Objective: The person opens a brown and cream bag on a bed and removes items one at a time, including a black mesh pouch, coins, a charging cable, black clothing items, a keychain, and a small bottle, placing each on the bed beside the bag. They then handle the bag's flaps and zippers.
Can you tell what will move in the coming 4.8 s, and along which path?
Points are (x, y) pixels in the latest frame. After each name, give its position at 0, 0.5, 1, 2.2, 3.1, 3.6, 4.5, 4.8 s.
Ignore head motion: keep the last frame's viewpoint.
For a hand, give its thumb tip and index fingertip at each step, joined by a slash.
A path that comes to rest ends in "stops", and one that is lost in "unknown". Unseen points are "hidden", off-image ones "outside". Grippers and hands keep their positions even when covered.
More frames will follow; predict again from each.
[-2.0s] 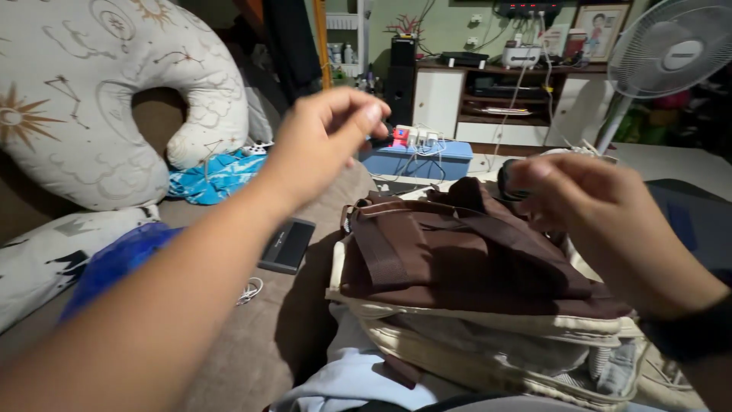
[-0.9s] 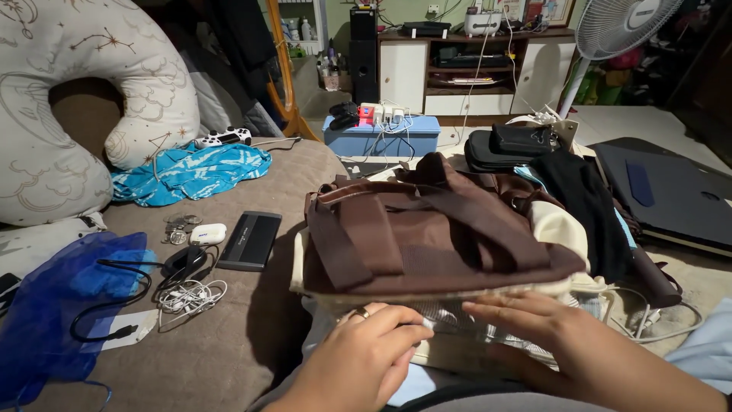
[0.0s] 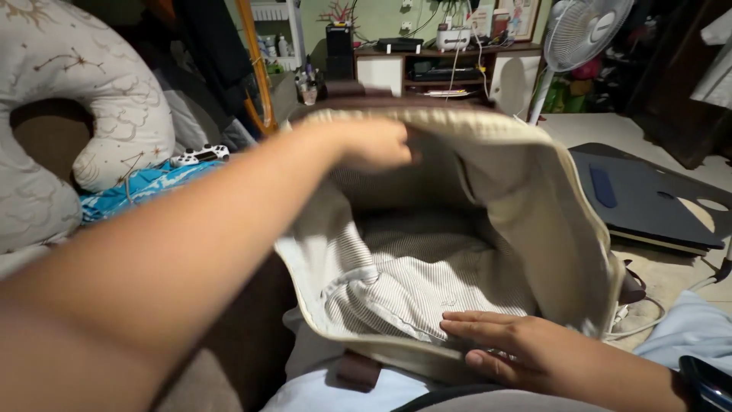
brown and cream bag: (446, 235) (445, 228) (444, 225) (433, 213) (451, 266) (428, 302) (427, 288) (427, 288)
keychain with red tag and charms: hidden (394, 213) hidden hidden (437, 166) (419, 175) (449, 159) (454, 159)
left hand: (413, 160)/(396, 154) (408, 127)/(413, 106) (416, 132)/(419, 112) (410, 137)/(410, 125) (406, 199)/(389, 193) (368, 268)/(389, 265) (458, 194)/(463, 175) (451, 218)/(461, 198)
right hand: (467, 363)/(439, 326) (477, 362)/(442, 315) (441, 238)/(427, 222) (409, 210)/(409, 209) (463, 115)/(451, 91) (449, 115)/(438, 91) (475, 96)/(466, 83) (487, 88)/(473, 73)

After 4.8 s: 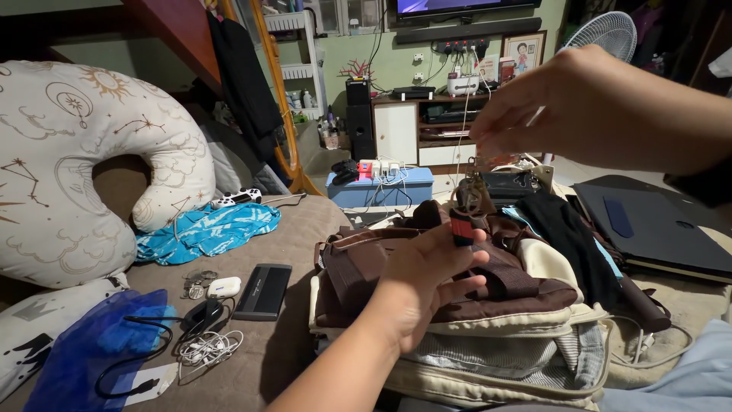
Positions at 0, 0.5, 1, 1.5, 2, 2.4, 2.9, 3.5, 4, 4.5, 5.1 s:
keychain with red tag and charms: (469, 201) (470, 203) (465, 177) (454, 201) (456, 209) (355, 186) (177, 272) (164, 306) (185, 386) (187, 386) (193, 393)
left hand: (469, 251)/(477, 233) (455, 238)/(470, 235) (420, 178)/(428, 180) (464, 140)/(456, 140) (466, 149)/(458, 148) (349, 142)/(345, 142) (180, 207)/(180, 208) (157, 255)/(160, 254) (167, 353)/(168, 363) (156, 358)/(158, 357) (178, 340)/(180, 344)
right hand: (492, 144)/(480, 131) (490, 149)/(486, 139) (509, 161)/(497, 144) (463, 226)/(451, 224) (463, 243)/(451, 235) (464, 259)/(447, 248) (471, 251)/(452, 252) (475, 255)/(454, 253) (470, 258)/(450, 257) stops

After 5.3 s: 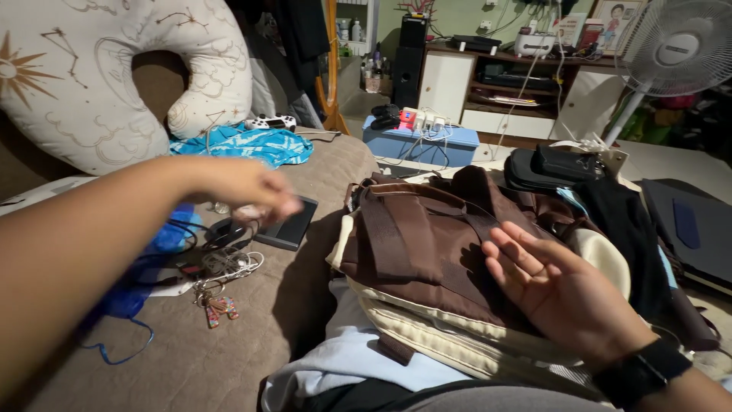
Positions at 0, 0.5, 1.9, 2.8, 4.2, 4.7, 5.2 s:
brown and cream bag: (469, 275) (469, 275) (489, 211) (493, 226) (480, 257) (473, 278) (465, 281)
left hand: (296, 212)/(280, 222) (492, 224)/(478, 230) (488, 111)/(512, 89) (504, 116)/(529, 93) (483, 210)/(512, 196) (432, 353)/(470, 311) (404, 365)/(416, 250)
right hand: (532, 232)/(502, 229) (594, 214)/(560, 203) (488, 358)/(488, 297) (474, 307)/(450, 263) (521, 323)/(504, 303) (608, 370)/(568, 321) (592, 411)/(563, 291)

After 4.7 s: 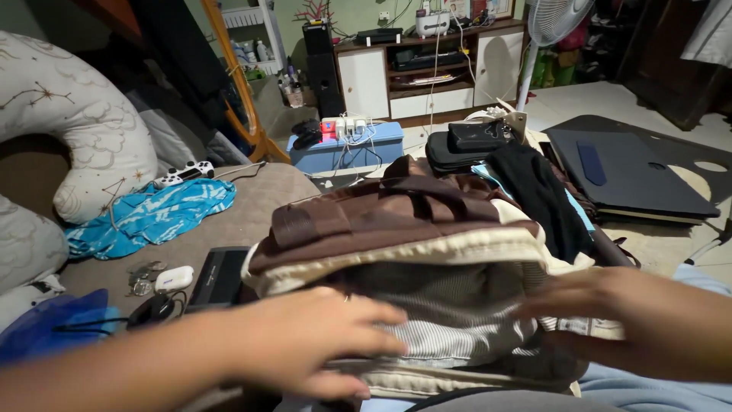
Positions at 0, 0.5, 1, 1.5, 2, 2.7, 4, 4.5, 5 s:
brown and cream bag: (417, 280) (412, 286) (406, 278) (413, 274) (424, 159) (413, 142) (402, 167) (406, 178) (406, 177)
left hand: (368, 395)/(404, 331) (356, 406)/(337, 282) (340, 350)/(349, 270) (336, 321)/(355, 257) (347, 61)/(345, 13) (360, 28)/outside (364, 84)/(359, 65) (346, 126)/(338, 104) (334, 127)/(336, 103)
right hand: (547, 345)/(503, 306) (552, 381)/(497, 272) (515, 325)/(483, 256) (515, 299)/(482, 245) (541, 42)/(525, 2) (483, 20)/(471, 9) (475, 191)/(436, 180) (467, 196)/(444, 188) (443, 73)/(428, 90)

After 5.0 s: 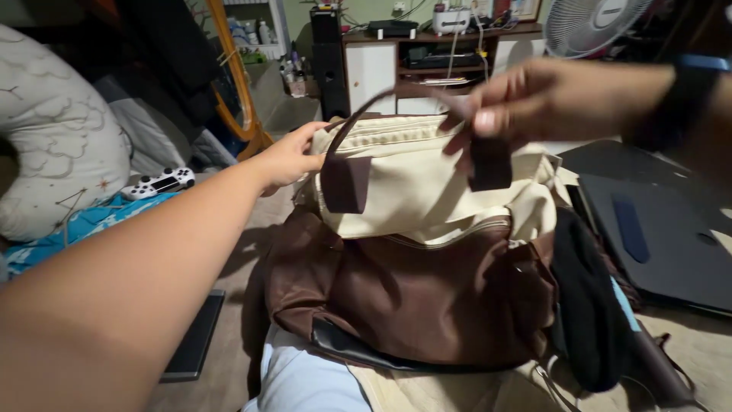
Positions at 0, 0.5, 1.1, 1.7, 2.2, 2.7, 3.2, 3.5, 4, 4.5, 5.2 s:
brown and cream bag: (417, 240) (419, 244) (420, 244) (416, 242) (413, 246) (408, 270) (407, 276) (407, 279) stops
left hand: (332, 162)/(337, 129) (334, 167)/(345, 134) (342, 162)/(348, 131) (339, 148)/(345, 122) (342, 144)/(347, 119) (337, 164)/(332, 147) (347, 274)/(322, 244) (342, 284)/(322, 272) (335, 279)/(326, 280) (290, 299)/(299, 298) (289, 302)/(301, 298)
right hand: (483, 124)/(457, 140) (463, 58)/(450, 69) (504, 89)/(503, 90) (372, 335)/(366, 252) (388, 340)/(367, 304) (380, 386)/(362, 324) (383, 383)/(361, 323) (388, 383)/(371, 321) (394, 384)/(377, 318) (394, 386)/(382, 318) (321, 277)/(360, 275)

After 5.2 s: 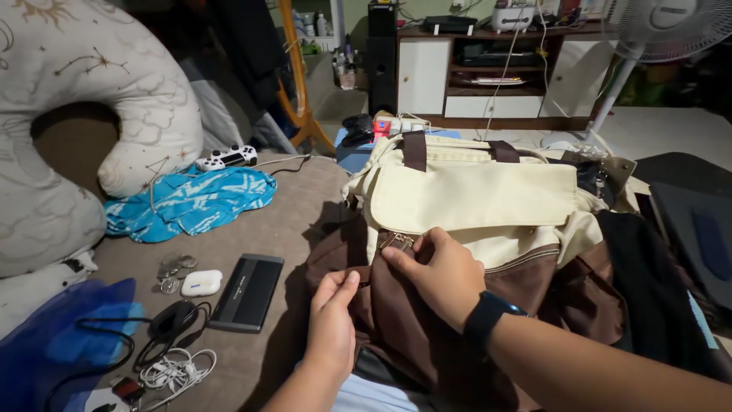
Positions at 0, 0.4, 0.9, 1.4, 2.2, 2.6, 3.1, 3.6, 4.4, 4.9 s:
left hand: (350, 276)/(360, 274) (405, 233)/(386, 250) (400, 231)/(409, 237) (396, 233)/(404, 237) (402, 236)/(407, 240) (401, 234)/(405, 241) (395, 231)/(400, 239) (388, 228)/(390, 230) (381, 231)/(389, 232) (381, 233)/(386, 231)
right hand: (387, 254)/(421, 257) (415, 245)/(419, 246) (421, 242)/(421, 252) (413, 238)/(435, 247) (467, 236)/(463, 250) (483, 234)/(477, 253) (531, 228)/(519, 243) (598, 236)/(599, 248) (494, 235)/(481, 240) (495, 177)/(495, 231)

